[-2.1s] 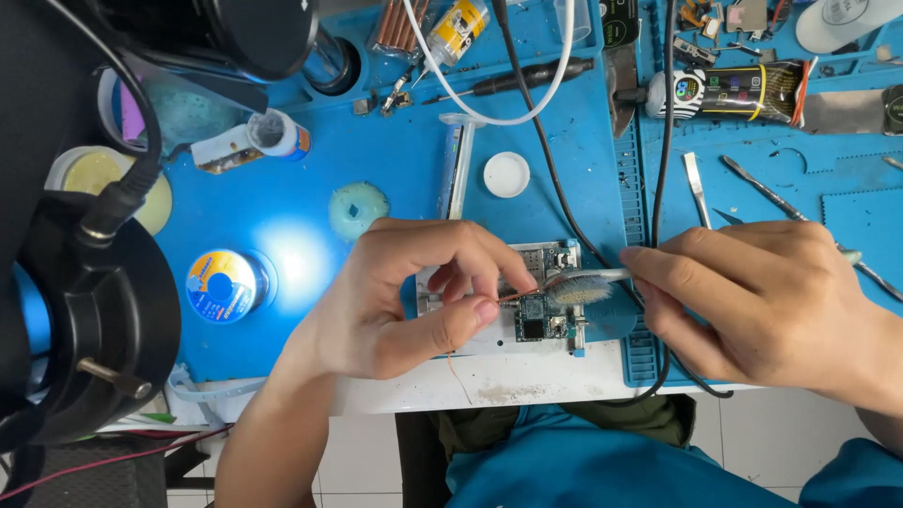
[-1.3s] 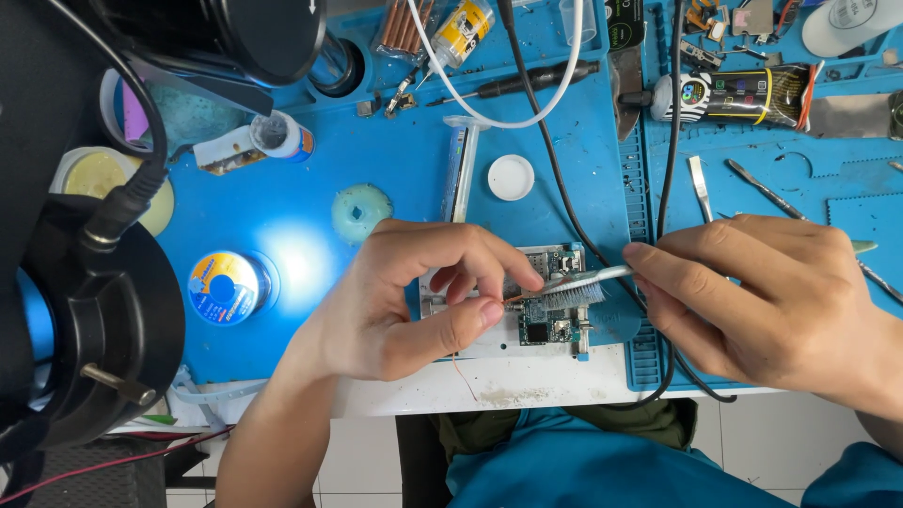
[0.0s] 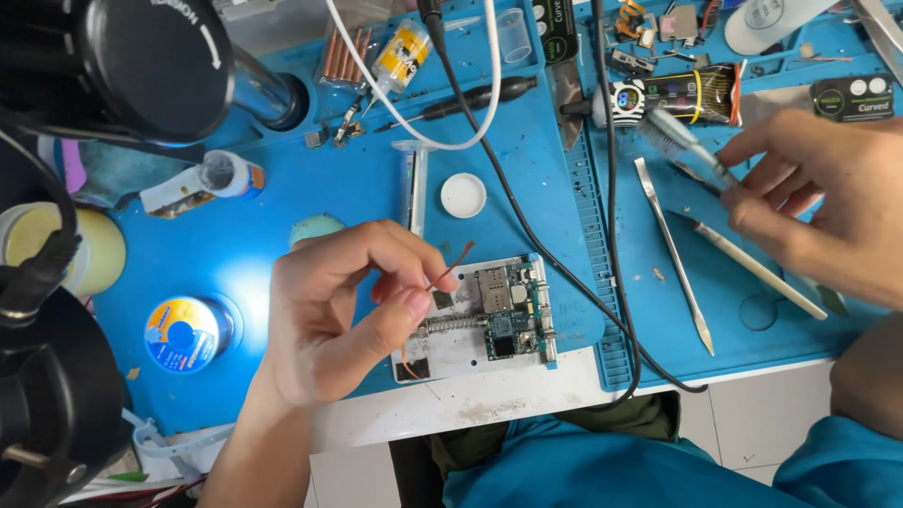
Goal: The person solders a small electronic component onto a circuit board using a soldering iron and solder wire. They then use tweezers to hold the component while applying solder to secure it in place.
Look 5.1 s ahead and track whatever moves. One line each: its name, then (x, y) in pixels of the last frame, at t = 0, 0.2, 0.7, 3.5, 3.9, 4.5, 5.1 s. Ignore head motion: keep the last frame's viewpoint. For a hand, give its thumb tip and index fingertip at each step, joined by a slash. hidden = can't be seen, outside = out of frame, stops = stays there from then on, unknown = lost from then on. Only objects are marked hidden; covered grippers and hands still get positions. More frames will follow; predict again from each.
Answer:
green and white toothbrush: (734, 188) (714, 209) stops
copper desoldering wick: (419, 299) (420, 297) (423, 306) (403, 287) (394, 283) (399, 278) (391, 286)
soldering iron with dark green grip: hidden hidden hidden hidden (779, 254) (688, 272) (658, 266)
left hand: (418, 291)/(413, 306) (421, 289)/(416, 306) (432, 302)/(426, 317) (415, 268)/(409, 289) (401, 268)/(396, 290) (402, 264)/(405, 283) (400, 273)/(400, 288)
right hand: (727, 206)/(723, 165) (700, 218)/(692, 182) (714, 138)/(732, 125) unknown

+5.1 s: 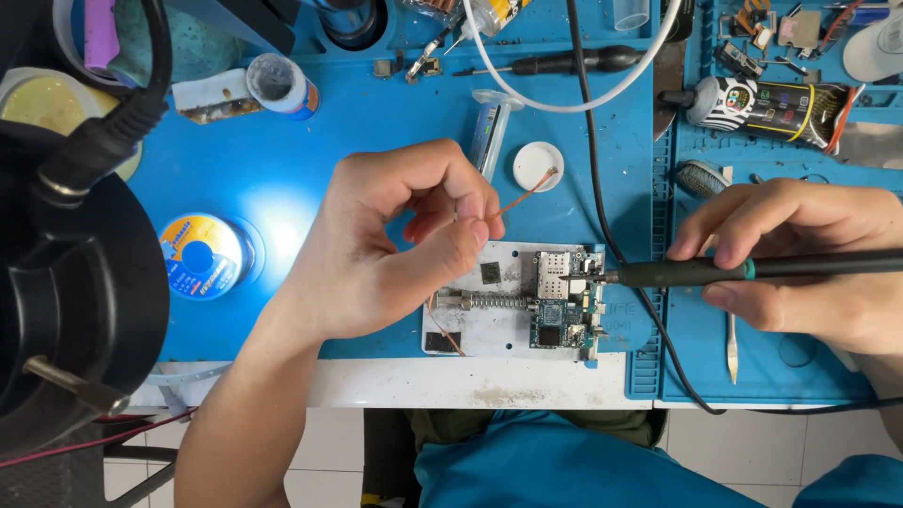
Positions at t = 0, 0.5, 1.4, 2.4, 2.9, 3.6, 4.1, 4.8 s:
copper desoldering wick: (468, 233) (470, 238) (470, 289) (474, 318) stops
left hand: (483, 220)/(476, 237) (486, 229)/(475, 247) (491, 274)/(478, 285) (482, 318)/(456, 339) (481, 320)/(455, 342) stops
right hand: (705, 292)/(714, 264) (704, 295)/(714, 268) (699, 297)/(710, 268) (698, 301)/(711, 276) (699, 303)/(710, 280) (698, 306)/(707, 281) (698, 305)/(705, 280) (708, 310)/(718, 284)

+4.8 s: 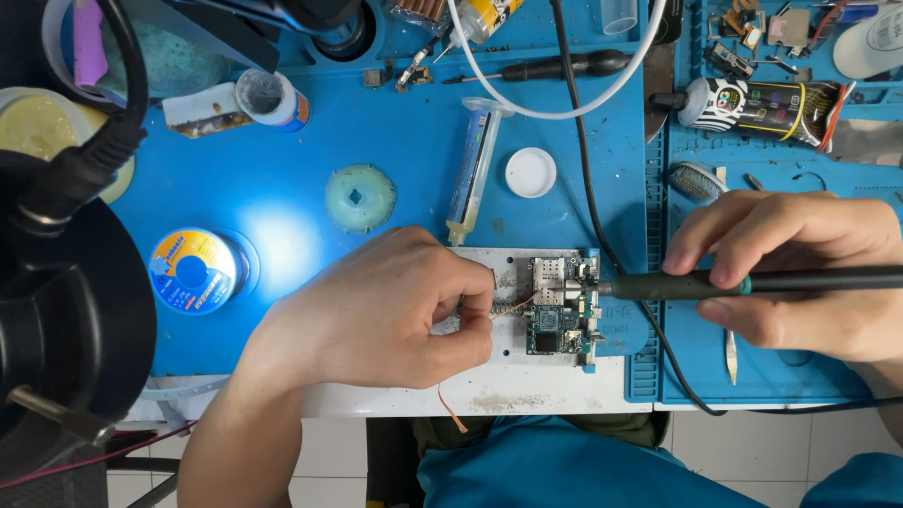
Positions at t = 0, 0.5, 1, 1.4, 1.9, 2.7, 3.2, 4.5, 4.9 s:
copper desoldering wick: (471, 325) (472, 325) (474, 326) (475, 326) (478, 324) (483, 322) (484, 322) (473, 345) (476, 343)
soldering iron with dark green grip: (722, 285) (703, 295) (702, 298) (705, 297) (715, 296) (719, 296) (725, 294) (730, 303) (726, 301)
left hand: (477, 331)/(446, 350) (478, 332)/(444, 348) (478, 332)/(448, 350) (479, 333)/(453, 348) (484, 328)/(461, 346) (489, 326)/(468, 345) (489, 326)/(469, 344) (468, 343)/(439, 366) (473, 343)/(444, 368)
right hand: (706, 310)/(715, 284) (685, 322)/(690, 296) (682, 323)/(687, 301) (690, 323)/(694, 302) (696, 323)/(707, 303) (705, 320)/(711, 302) (711, 319)/(719, 300) (712, 327)/(724, 315) (705, 328)/(719, 315)

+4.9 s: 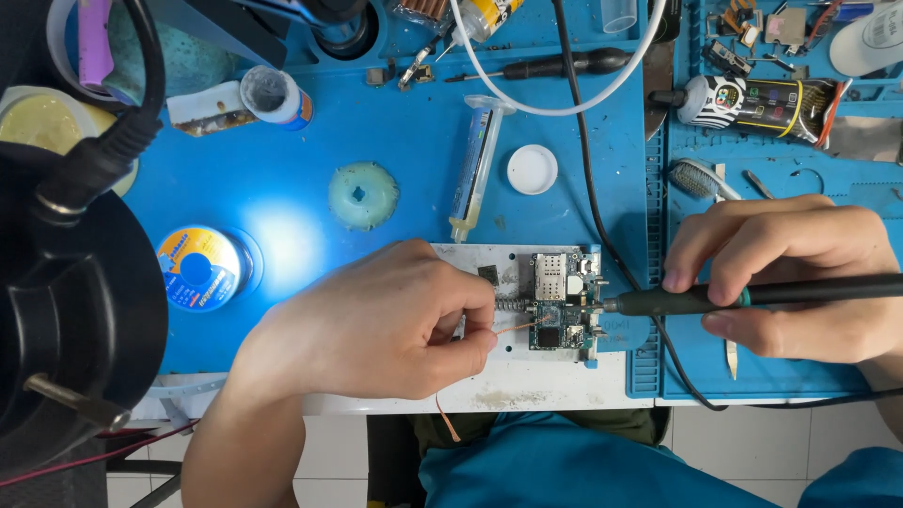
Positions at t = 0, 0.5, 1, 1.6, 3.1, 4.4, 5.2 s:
copper desoldering wick: (478, 339) (495, 341) (503, 342) (502, 347) hidden (365, 311) (365, 311)
soldering iron with dark green grip: (725, 296) (736, 289) (736, 301) (724, 302) (669, 306) (657, 311) (644, 311)
small black square chip: (487, 275) (487, 275) (487, 275) (487, 275) hidden (501, 363) (467, 360)
metal holder with clamped circuit board: (512, 301) (512, 301) (512, 301) (512, 301) (540, 313) (526, 307) (525, 303)
left hand: (474, 339)/(446, 364) (502, 337)/(482, 368) (516, 340)/(484, 374) (514, 343)/(484, 377) (496, 279)/(479, 288) (486, 364)/(491, 348) (449, 365)/(454, 356)
right hand: (704, 323)/(718, 310) (718, 315)/(732, 299) (716, 326)/(728, 311) (701, 325)/(718, 314) (638, 400)/(669, 366) (609, 400)/(630, 353) (609, 394)/(624, 357)

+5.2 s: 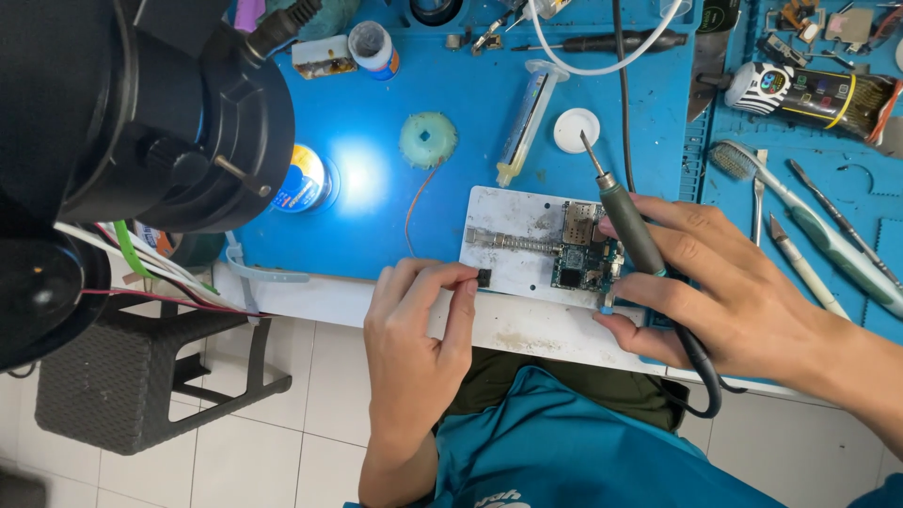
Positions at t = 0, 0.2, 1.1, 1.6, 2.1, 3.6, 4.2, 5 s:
soldering iron with dark green grip: (645, 254) (644, 254) (642, 258) (643, 261) (646, 259) (684, 211) (680, 209) (769, 205)
small black square chip: (484, 278) (484, 277) (486, 277) (482, 280) (484, 277) (480, 300) (562, 269) (575, 288)
metal holder with clamped circuit board: (543, 246) (543, 246) (540, 246) (540, 246) (541, 247) (556, 224) stops
left hand: (468, 281)/(474, 275) (470, 278)/(476, 272) (481, 277)/(472, 284) (461, 288)/(468, 272) (472, 305)/(486, 279) (477, 305)/(481, 297) (560, 279)/(564, 269) (576, 302)/(580, 287)
right hand: (604, 327)/(620, 291) (604, 329)/(619, 291) (604, 327)/(619, 292) (604, 331)/(621, 294) (605, 333)/(622, 295) (630, 285)/(655, 244) (623, 285)/(647, 240) (734, 263)/(735, 252)

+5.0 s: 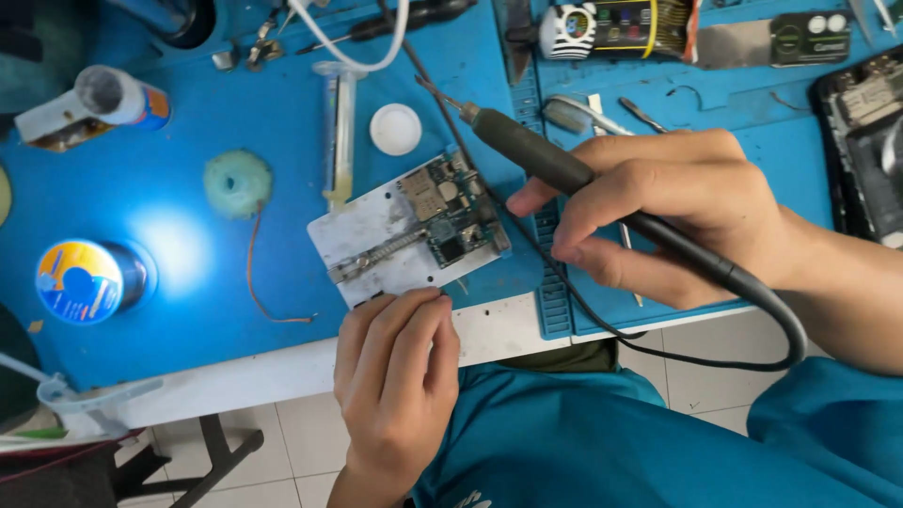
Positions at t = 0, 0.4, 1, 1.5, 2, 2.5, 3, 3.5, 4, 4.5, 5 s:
copper desoldering wick: (250, 279) (250, 279) (250, 279) (250, 279) (250, 279) (250, 279) (250, 279) (250, 279) (250, 279) (230, 294) (401, 403)
soldering iron with dark green grip: (581, 181) (702, 113) (627, 315) (714, 276) (551, 249) (530, 240) (514, 203) (571, 204) (572, 293) (580, 284) (530, 329)
small black square chip: (439, 307) (444, 316) (462, 311) (449, 301) (419, 326) (423, 315) (428, 303) (433, 291) (419, 292) stops
metal holder with clamped circuit board: (408, 236) (408, 236) (408, 236) (408, 236) (408, 236) (408, 239) (377, 208) (377, 209) (369, 216) stops
clear flux syringe: (339, 134) (339, 134) (339, 134) (339, 134) (339, 134) (339, 134) (319, 120) stops
left hand: (453, 317)/(450, 303) (456, 333)/(453, 327) (478, 331)/(479, 324) (462, 328)/(454, 304) (423, 338)/(415, 329) (415, 357)/(415, 354) (414, 309)/(408, 300) (424, 299)/(417, 273) (277, 340)/(281, 316) (260, 333)/(269, 348) (450, 408)/(454, 396)
right hand: (569, 251)/(565, 240) (697, 205)/(667, 198) (588, 338)/(597, 329) (628, 312)/(663, 305) (496, 272)/(521, 276) (472, 281)/(500, 268) (446, 253)/(479, 238) (506, 241)/(537, 243) (582, 321)/(564, 309) (586, 310)/(586, 275) (503, 403)/(511, 382)

